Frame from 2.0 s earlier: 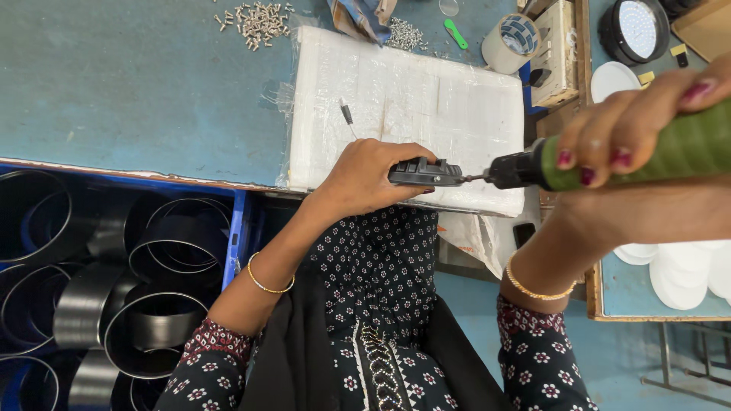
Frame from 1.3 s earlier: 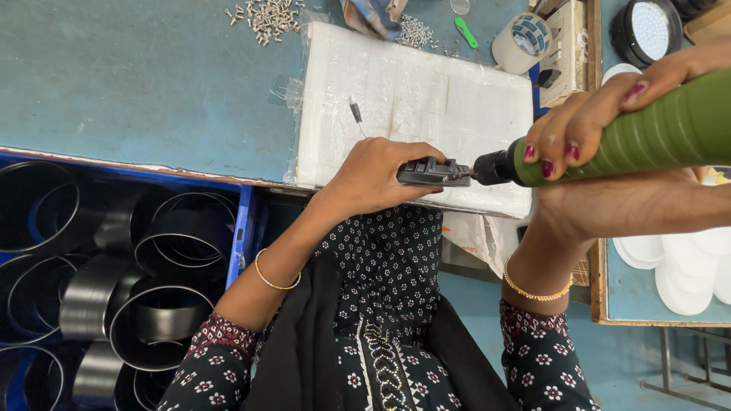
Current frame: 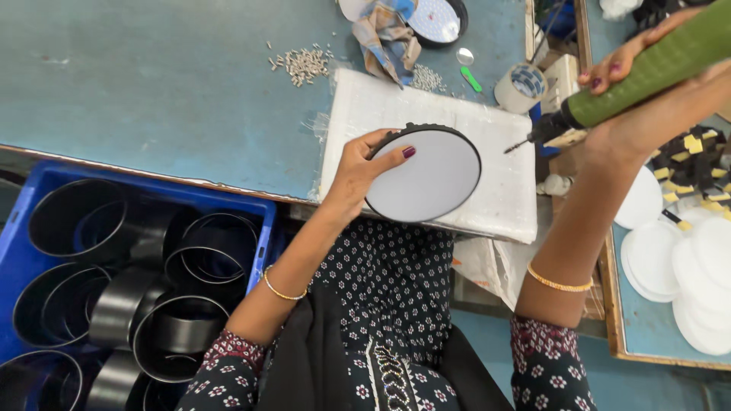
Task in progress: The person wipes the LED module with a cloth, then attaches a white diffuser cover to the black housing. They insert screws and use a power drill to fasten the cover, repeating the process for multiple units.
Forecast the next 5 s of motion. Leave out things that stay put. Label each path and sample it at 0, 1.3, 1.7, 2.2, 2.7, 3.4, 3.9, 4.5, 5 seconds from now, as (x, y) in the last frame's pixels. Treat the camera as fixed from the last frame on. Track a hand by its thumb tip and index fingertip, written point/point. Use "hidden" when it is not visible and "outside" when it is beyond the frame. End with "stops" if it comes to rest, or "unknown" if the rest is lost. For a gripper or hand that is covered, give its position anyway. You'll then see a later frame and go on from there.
green electric screwdriver: (634, 78) (600, 69) stops
round black lamp with white cover: (421, 174) (418, 179) (419, 182) (413, 188) (421, 191) (428, 193) (431, 189) stops
left hand: (409, 154)/(412, 140) (420, 195)/(419, 167) (426, 199)/(424, 169) (413, 208)/(418, 174) (424, 211)/(426, 178) (446, 210)/(445, 181) (451, 204)/(447, 179) stops
right hand: outside/(651, 52) (450, 86)/(450, 80) (442, 92)/(443, 88) (443, 87)/(448, 87) (467, 131)/(465, 131) (459, 201)/(461, 200) (459, 195)/(462, 192) (460, 191)/(465, 189) (468, 177)/(468, 173)

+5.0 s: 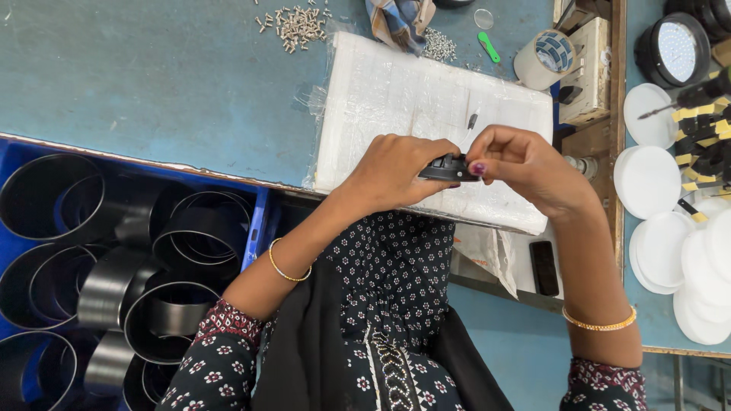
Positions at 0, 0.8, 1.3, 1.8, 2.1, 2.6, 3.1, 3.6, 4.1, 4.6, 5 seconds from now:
green electric screwdriver: (710, 89) (657, 117) (641, 131) (640, 131) (638, 133) (637, 142) (632, 132) (601, 42) (584, 24) (579, 28) (594, 26)
round black lamp with white cover: (441, 169) (445, 165) (448, 162) (452, 163) (455, 165) (453, 163) (444, 156) (437, 133) (433, 129) (435, 130) (437, 134)
left hand: (457, 184)/(454, 160) (457, 179)/(454, 156) (460, 177)/(457, 155) (462, 179)/(461, 156) (465, 180)/(462, 156) (463, 180)/(460, 157) (458, 173)/(453, 148) (445, 147)/(442, 118) (444, 137)/(441, 111) (446, 140)/(443, 114) (443, 146)/(442, 117)
right hand: (478, 161)/(478, 156) outside/(729, 83) outside/(648, 112) outside/(645, 108) outside/(642, 117) outside/(590, 122) outside/(611, 112) (700, 62)/(585, 1) (701, 42)/outside (695, 46)/outside (718, 31)/(574, 6)

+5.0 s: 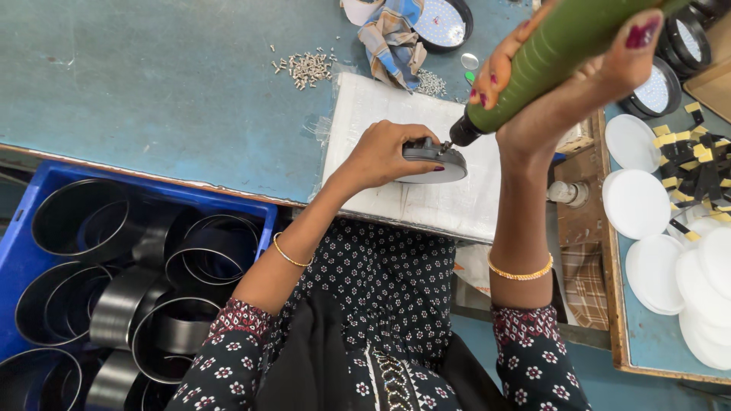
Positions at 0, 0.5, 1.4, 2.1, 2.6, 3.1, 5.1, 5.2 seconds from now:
green electric screwdriver: (548, 55) (544, 57) (615, 138) hidden hidden (611, 122) stops
round black lamp with white cover: (429, 161) (427, 162) (396, 213) (151, 70) (131, 59) (116, 64) stops
left hand: (435, 170)/(433, 145) (433, 174)/(432, 148) (384, 247)/(403, 223) (85, 57)/(105, 47) (57, 44)/(86, 44) (327, 18)/outside unknown
right hand: (647, 53)/(533, 42) (617, 92)/(528, 46) (686, 112)/(617, 105) (488, 177)/(497, 169) (492, 183)/(495, 180) (480, 193)/(481, 190) (473, 214)/(476, 211) (459, 220)/(473, 210)

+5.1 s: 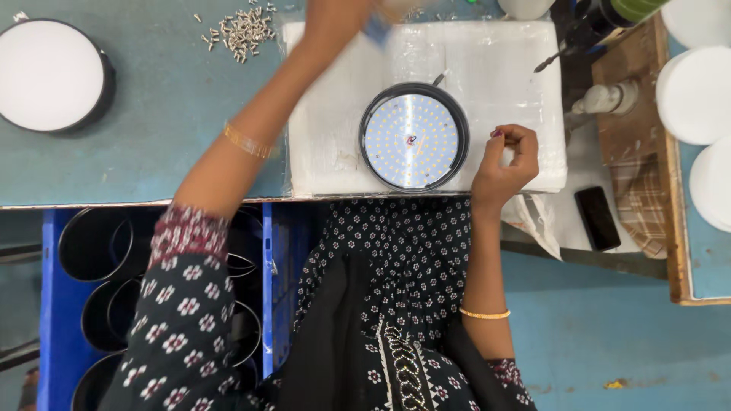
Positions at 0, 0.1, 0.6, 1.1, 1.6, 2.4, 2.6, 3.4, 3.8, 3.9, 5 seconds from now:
black housing with LED module: (413, 138) (413, 138) (426, 135) (425, 135) (424, 133) (400, 131) (394, 129) (357, 142) (354, 135) (355, 133) (421, 114)
blue and tan checked cloth: hidden hidden (462, 146) (380, 146) (480, 89) outside stops
white round diffuser cover: hidden hidden hidden hidden hidden hidden outside outside outside outside (509, 166)
right hand: (497, 134)/(500, 129) (481, 145)/(494, 130) (483, 175)/(477, 148) (367, 188)/(371, 157) (504, 100)/(496, 87) (439, 100)/(437, 81) (651, 123)/(665, 114) outside outside outside (536, 178)/(578, 133)

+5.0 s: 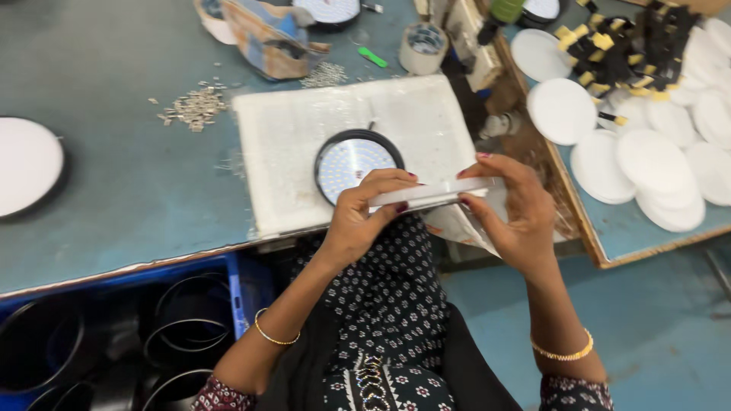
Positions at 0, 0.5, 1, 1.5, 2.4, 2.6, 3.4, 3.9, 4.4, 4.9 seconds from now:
black housing with LED module: (359, 167) (359, 167) (366, 167) (366, 169) (347, 156) (349, 169) (352, 189) (352, 181) (354, 181) (342, 174)
white round diffuser cover: (434, 193) (385, 190) (423, 213) (417, 227) (383, 213) (371, 216) (353, 222) (352, 196) (352, 195) (346, 192)
left hand: (406, 208)/(417, 188) (377, 201)/(388, 179) (356, 134)/(351, 127) (398, 151)/(402, 144) (337, 144)/(331, 129) (339, 163)/(338, 148) (362, 209)/(362, 165) (369, 218)/(367, 160) (366, 209)/(369, 161) (335, 179)/(336, 148)
right hand: (463, 202)/(481, 160) (431, 194)/(427, 178) (474, 219)/(468, 206) (464, 231)/(459, 217) (426, 226)/(421, 217) (413, 228)/(409, 224) (394, 224)/(392, 215) (371, 199)/(387, 178) (368, 199)/(384, 182) (368, 199)/(391, 169)

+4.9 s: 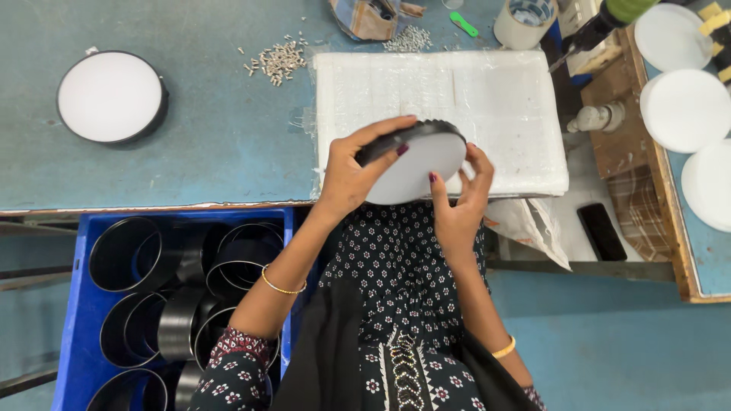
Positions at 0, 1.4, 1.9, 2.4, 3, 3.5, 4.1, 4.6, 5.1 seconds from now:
black housing with LED module: (411, 148) (428, 180) (423, 178) (416, 164) (423, 168) (426, 163) (429, 158) (435, 156) (436, 143)
white round diffuser cover: (416, 168) (429, 194) (424, 191) hidden hidden hidden hidden hidden hidden
small silver screw: hidden hidden hidden hidden hidden (439, 168) (448, 158) (449, 159) (445, 148)
left hand: (403, 152)/(410, 120) (433, 197)/(432, 163) (423, 198)/(426, 160) (415, 183)/(416, 153) (427, 185)/(427, 158) (436, 179)/(433, 149) (447, 174)/(443, 143) (449, 174)/(445, 143) (443, 161)/(440, 132)
right hand: (431, 178)/(462, 151) (455, 180)/(451, 162) (450, 175)/(446, 160) (457, 57)/(455, 54) (444, 32)/(448, 38) (443, 170)/(441, 168) (455, 160)/(453, 156) (456, 159)/(464, 136) outside

